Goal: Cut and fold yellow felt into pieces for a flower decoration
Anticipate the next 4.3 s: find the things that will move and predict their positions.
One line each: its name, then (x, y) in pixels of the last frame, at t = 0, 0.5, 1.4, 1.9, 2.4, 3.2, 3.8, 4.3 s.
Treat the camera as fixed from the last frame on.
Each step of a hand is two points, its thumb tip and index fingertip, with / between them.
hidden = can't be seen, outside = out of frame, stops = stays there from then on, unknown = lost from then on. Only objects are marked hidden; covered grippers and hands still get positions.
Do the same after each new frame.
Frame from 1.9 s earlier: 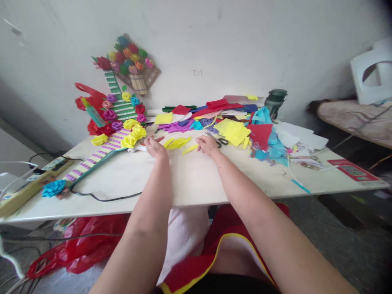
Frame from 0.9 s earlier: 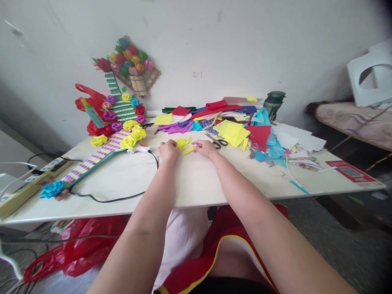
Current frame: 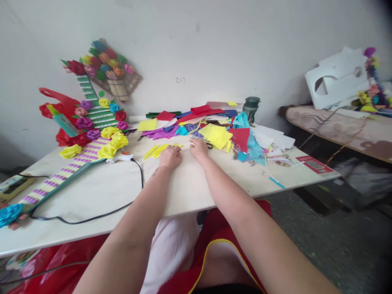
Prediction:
small yellow felt sheet: (214, 134) (214, 132) (210, 130) (177, 144) (183, 148) (188, 149) stops
left hand: (178, 154)/(181, 152) (176, 153)/(180, 151) (183, 148)/(184, 147) (176, 145)/(176, 145) (177, 147)/(176, 146) (174, 148)/(174, 148) (177, 145)/(174, 150) (178, 150)/(177, 151)
right hand: (192, 145)/(189, 142) (205, 139)/(205, 136) (210, 136)/(207, 135) (182, 147)/(181, 149) (191, 135)/(188, 143) (194, 139)/(197, 141) (195, 139)/(197, 142) (195, 143)/(196, 146)

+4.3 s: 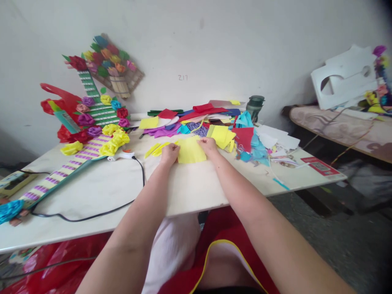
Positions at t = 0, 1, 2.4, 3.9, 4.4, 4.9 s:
small yellow felt sheet: (190, 150) (192, 158) stops
long yellow felt strip: (220, 136) (220, 136) (219, 134) (182, 141) (187, 138) (188, 141)
black-handled scissors: hidden (199, 141) (209, 150) stops
left hand: (180, 148)/(178, 150) (174, 152)/(175, 149) (194, 156)/(193, 150) (186, 144)/(185, 142) (182, 142)/(180, 139) (183, 143)/(183, 141)
right hand: (197, 141)/(198, 145) (201, 148)/(199, 146) (225, 141)/(223, 140) (184, 150)/(185, 133) (206, 137)/(204, 131) (203, 137)/(204, 127)

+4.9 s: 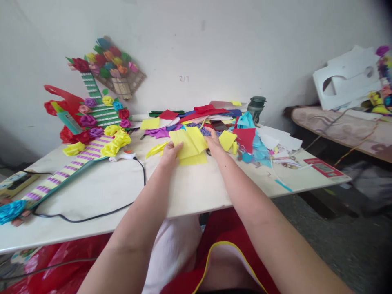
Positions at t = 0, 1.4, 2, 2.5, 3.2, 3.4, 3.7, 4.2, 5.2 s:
long yellow felt strip: (189, 142) (188, 143) (195, 139) (196, 141) (194, 146) (193, 146) (194, 142) (197, 141) (201, 139)
right hand: (204, 138)/(205, 128) (201, 140)/(197, 140) (222, 134)/(219, 136) (225, 137)/(225, 132) (213, 146)/(213, 144) (215, 145)/(214, 144) (217, 140)/(216, 141) (227, 135)/(222, 134) unknown

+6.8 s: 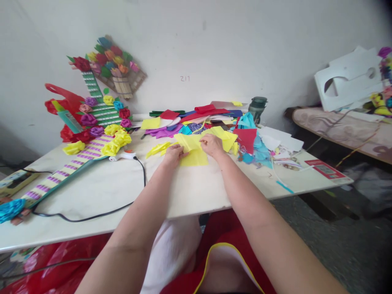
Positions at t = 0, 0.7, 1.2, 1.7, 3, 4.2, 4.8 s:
long yellow felt strip: (199, 140) (199, 140) (199, 140) (198, 140) (190, 137) (186, 144) (185, 145)
black-handled scissors: hidden (211, 149) (213, 149) (221, 148) (193, 140) (196, 137) (194, 146)
right hand: (203, 143)/(199, 142) (214, 149)/(212, 144) (215, 150)/(213, 146) (218, 151)/(218, 151) (187, 141)/(189, 137) (195, 144)/(193, 135) (192, 148)/(191, 148)

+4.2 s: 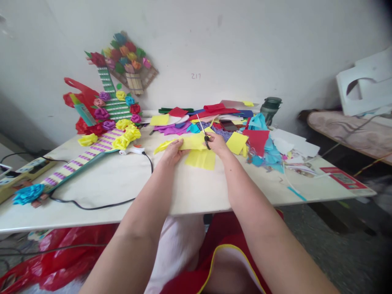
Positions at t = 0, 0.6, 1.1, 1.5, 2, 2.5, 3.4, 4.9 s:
long yellow felt strip: (194, 142) (193, 143) (194, 142) (195, 143) (195, 143) (196, 144) (202, 143) (203, 133)
black-handled scissors: (205, 136) (203, 145) (205, 153) (205, 155) (206, 155) (213, 137) (218, 128) (213, 132)
left hand: (183, 140)/(185, 139) (184, 141)/(185, 140) (184, 141)/(186, 139) (184, 142)/(186, 141) (184, 142)/(187, 141) (185, 141)/(187, 140) (200, 150)/(202, 151) (203, 137)/(202, 134)
right hand: (203, 143)/(201, 134) (200, 146)/(199, 146) (205, 156)/(203, 160) (204, 160)/(203, 165) (204, 159)/(204, 164) (208, 139)/(210, 143) (210, 133)/(214, 128) (206, 138)/(209, 134)

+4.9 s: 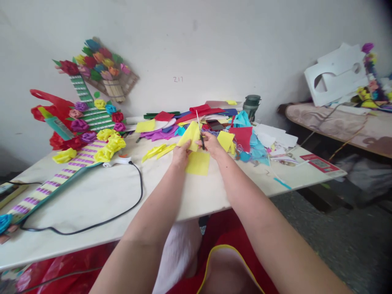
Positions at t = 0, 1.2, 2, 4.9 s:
long yellow felt strip: (190, 136) (193, 132) (186, 133) (176, 133)
black-handled scissors: (200, 133) (202, 135) (199, 138) (186, 149)
left hand: (191, 140)/(190, 136) (192, 133)/(191, 140) (189, 136)/(188, 135) (173, 131)/(178, 130)
right hand: (194, 140)/(197, 136) (193, 137)/(199, 136) (191, 139)/(196, 139) (179, 145)/(185, 151)

